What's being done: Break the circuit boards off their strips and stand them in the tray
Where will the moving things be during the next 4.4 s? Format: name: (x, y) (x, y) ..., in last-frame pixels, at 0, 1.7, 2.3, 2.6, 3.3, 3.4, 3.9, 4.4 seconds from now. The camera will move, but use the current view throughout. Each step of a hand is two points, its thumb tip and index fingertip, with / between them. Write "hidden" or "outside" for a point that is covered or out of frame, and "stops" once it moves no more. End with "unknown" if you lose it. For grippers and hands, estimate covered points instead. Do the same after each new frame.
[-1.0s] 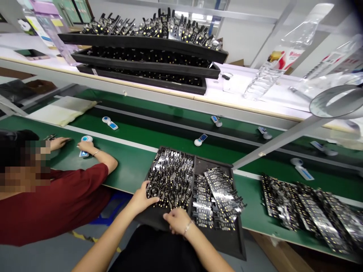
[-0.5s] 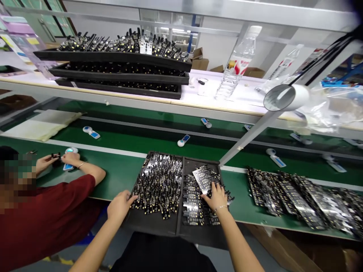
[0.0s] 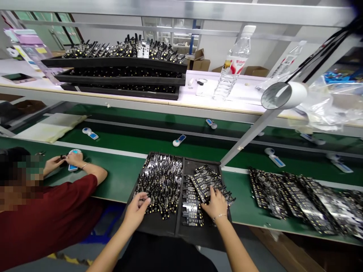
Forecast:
black circuit board strip: (212, 189) (181, 218) (174, 215) (171, 212) (160, 211) (160, 208) (155, 202) hidden
left hand: (148, 198)/(147, 194) (169, 222)/(169, 208) (169, 221)/(169, 205) (169, 221)/(169, 201) (165, 223)/(160, 207) (163, 217)/(157, 202) (159, 205)/(154, 194) (155, 213)/(147, 202)
right hand: (206, 203)/(212, 187) (171, 230)/(169, 224) (173, 225)/(170, 230) (174, 224)/(172, 228) (169, 223)/(168, 235) (171, 219)/(170, 228) (181, 210)/(183, 219) (210, 192)/(218, 179)

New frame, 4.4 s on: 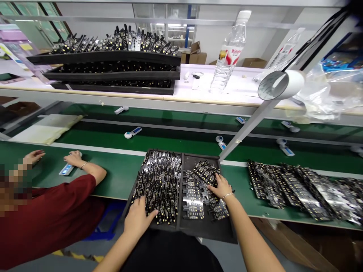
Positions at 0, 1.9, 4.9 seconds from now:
black circuit board strip: (212, 178) (186, 205) (184, 211)
left hand: (155, 209)/(147, 199) (168, 208)/(166, 204) (177, 209)/(177, 199)
right hand: (209, 186)/(216, 174) (176, 215)/(174, 231) unknown

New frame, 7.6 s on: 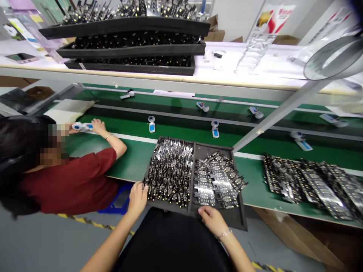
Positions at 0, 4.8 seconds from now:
black circuit board strip: (227, 172) (174, 193)
left hand: (145, 187)/(144, 184) (174, 206)/(170, 189)

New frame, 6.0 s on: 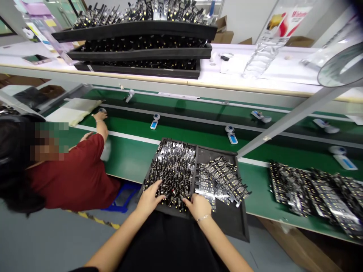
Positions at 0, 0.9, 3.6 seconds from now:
pile of circuit board strips: (218, 184) (218, 184) (224, 189)
left hand: (163, 196)/(162, 181) (165, 193)/(165, 194) (211, 209)/(207, 201)

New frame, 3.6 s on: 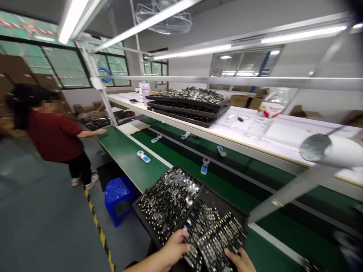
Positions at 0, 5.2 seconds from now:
pile of circuit board strips: (213, 238) outside
left hand: (189, 249)/(190, 239) (158, 253)/(164, 232)

